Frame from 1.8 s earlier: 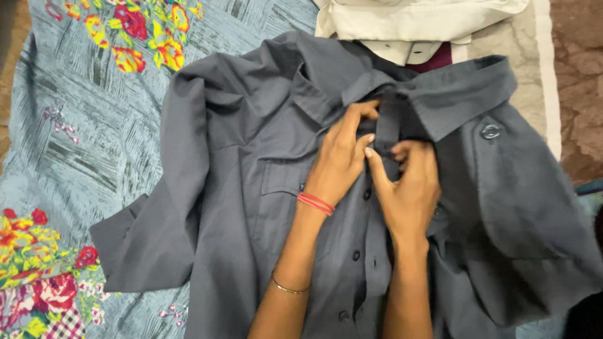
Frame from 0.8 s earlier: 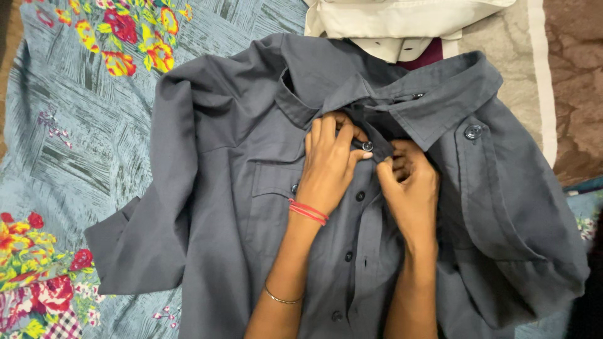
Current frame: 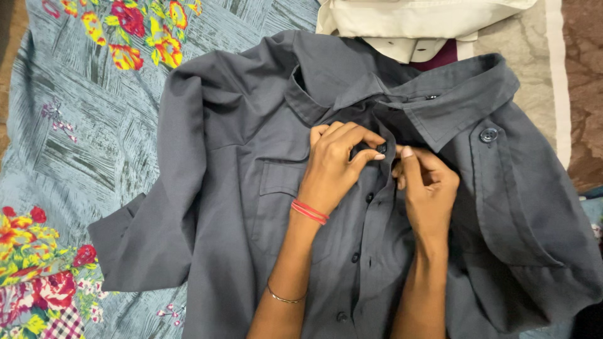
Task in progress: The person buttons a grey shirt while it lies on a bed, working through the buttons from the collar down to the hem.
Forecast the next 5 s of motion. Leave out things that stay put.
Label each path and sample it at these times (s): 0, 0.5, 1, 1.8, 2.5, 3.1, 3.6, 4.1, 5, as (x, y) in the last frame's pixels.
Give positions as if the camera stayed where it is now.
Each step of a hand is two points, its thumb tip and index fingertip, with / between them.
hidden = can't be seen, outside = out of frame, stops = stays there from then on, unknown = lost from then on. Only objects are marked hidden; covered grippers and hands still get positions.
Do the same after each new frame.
left hand: (382, 154)/(377, 144) (373, 147)/(373, 143) (372, 147)/(372, 142) (373, 147)/(362, 144) (369, 142)/(363, 139) (379, 157)/(364, 153) (381, 158)/(369, 150) (379, 166)/(367, 149) (381, 138)/(380, 133)
right hand: (404, 150)/(394, 147) (388, 154)/(391, 148) (386, 155)/(389, 145) (377, 158)/(382, 154) (378, 154)/(385, 146) (388, 155)/(391, 154) (393, 155)/(395, 151) (392, 153)/(392, 151) (399, 141)/(386, 139)

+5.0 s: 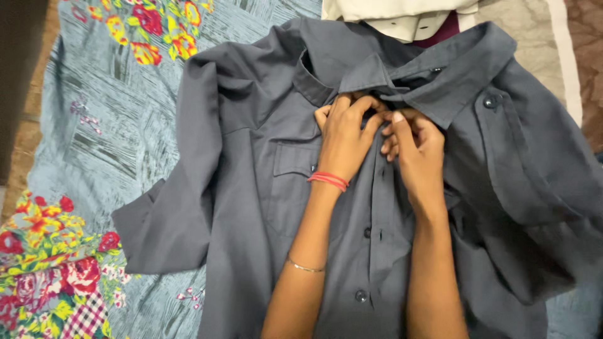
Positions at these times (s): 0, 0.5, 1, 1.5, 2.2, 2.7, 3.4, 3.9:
grey button-up shirt: (379, 218) (385, 231) (379, 246) (379, 239) (381, 239) (378, 241) (377, 242) (374, 244)
left hand: (380, 115)/(380, 111) (379, 155)/(377, 148) (361, 221)/(365, 206) (371, 201)/(369, 186) (381, 200)/(373, 198) (381, 197)/(374, 198) (373, 193)/(374, 193) (380, 192)/(373, 199)
right hand: (398, 116)/(386, 116) (391, 166)/(394, 162) (401, 214)/(404, 207) (404, 200)/(402, 198) (401, 194)/(400, 195) (390, 202)/(394, 204) (384, 200)/(388, 199) (376, 203)/(388, 201)

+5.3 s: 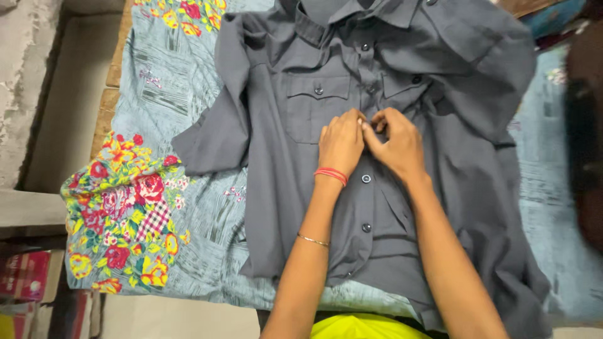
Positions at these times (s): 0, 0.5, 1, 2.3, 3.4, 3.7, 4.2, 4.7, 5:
left hand: (360, 124)/(359, 118) (366, 137)/(361, 128) (363, 131)/(361, 130) (364, 130)/(362, 130) (364, 131)/(362, 129) (363, 129)/(359, 129) (363, 131)/(362, 132) (365, 128)/(360, 130) (361, 125)/(357, 132)
right hand: (365, 124)/(376, 121) (388, 124)/(391, 120) (385, 133)/(385, 126) (382, 127)/(380, 127) (371, 133)/(376, 133) (375, 132)/(371, 132) (377, 132)/(372, 131) (369, 137)/(375, 135) (368, 138)/(376, 136)

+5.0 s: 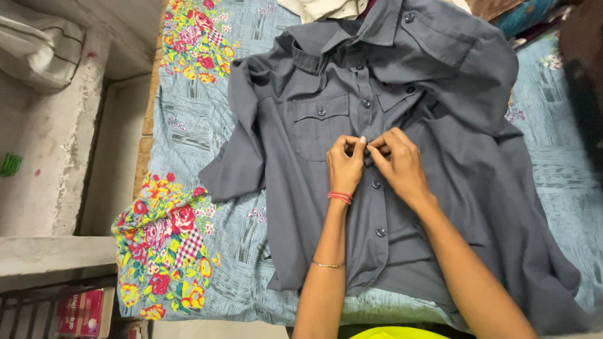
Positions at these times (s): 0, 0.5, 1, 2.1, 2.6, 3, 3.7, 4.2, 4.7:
grey button-up shirt: (378, 142) (377, 143) (374, 144) (376, 147) (377, 149) (377, 148) (380, 151) (384, 159) (390, 158)
left hand: (363, 138)/(360, 145) (364, 140)/(363, 151) (364, 144)/(365, 151) (368, 146)/(363, 147) (369, 150)/(362, 152) (369, 148)/(363, 148) (371, 171)/(367, 167) (385, 205)/(376, 195) (388, 205)/(380, 200)
right hand: (371, 148)/(378, 145) (373, 145)/(376, 141) (370, 149)/(373, 146) (382, 144)/(377, 144) (376, 147)/(375, 145) (382, 143)/(377, 143) (381, 193)/(388, 172) (400, 195)/(400, 193) (401, 197)/(397, 201)

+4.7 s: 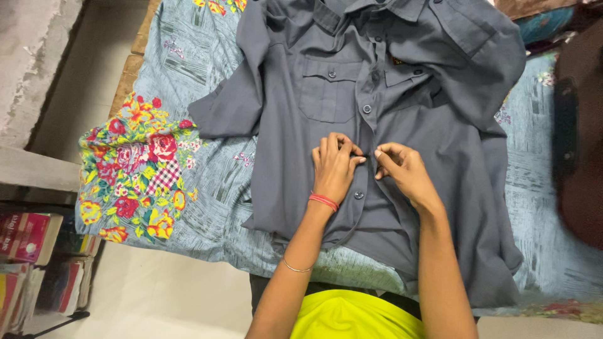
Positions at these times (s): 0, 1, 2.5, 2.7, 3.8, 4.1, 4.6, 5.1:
left hand: (363, 158)/(356, 151) (363, 153)/(357, 151) (366, 154)/(357, 157) (364, 152)/(357, 157) (361, 149)/(353, 141) (370, 185)/(365, 183) (370, 213)/(364, 198) (379, 209)/(374, 199)
right hand: (377, 152)/(373, 157) (377, 152)/(372, 153) (370, 164)/(375, 160) (369, 162)/(375, 158) (380, 150)/(376, 150) (384, 177)/(389, 175) (394, 207)/(400, 201) (391, 208)/(392, 201)

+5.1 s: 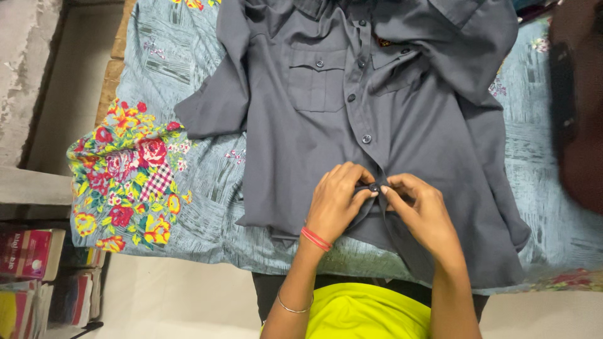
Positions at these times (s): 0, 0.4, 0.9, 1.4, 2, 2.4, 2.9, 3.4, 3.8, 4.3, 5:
left hand: (373, 192)/(367, 182) (368, 188)/(366, 182) (373, 192)/(371, 181) (371, 191)/(373, 180) (368, 188)/(371, 180) (364, 182)/(363, 180) (368, 180)/(363, 183) (366, 178)/(361, 181) (371, 185)/(363, 182) (372, 182)/(364, 184) (365, 181)/(362, 184)
right hand: (385, 190)/(385, 183) (384, 192)/(381, 186) (383, 190)/(384, 188) (382, 190)/(385, 187) (384, 189)/(381, 184) (376, 189)/(381, 184) (370, 194)/(377, 188) (377, 188)/(378, 183) (382, 189)/(386, 183) (388, 186)/(388, 184) (386, 170)/(380, 176)

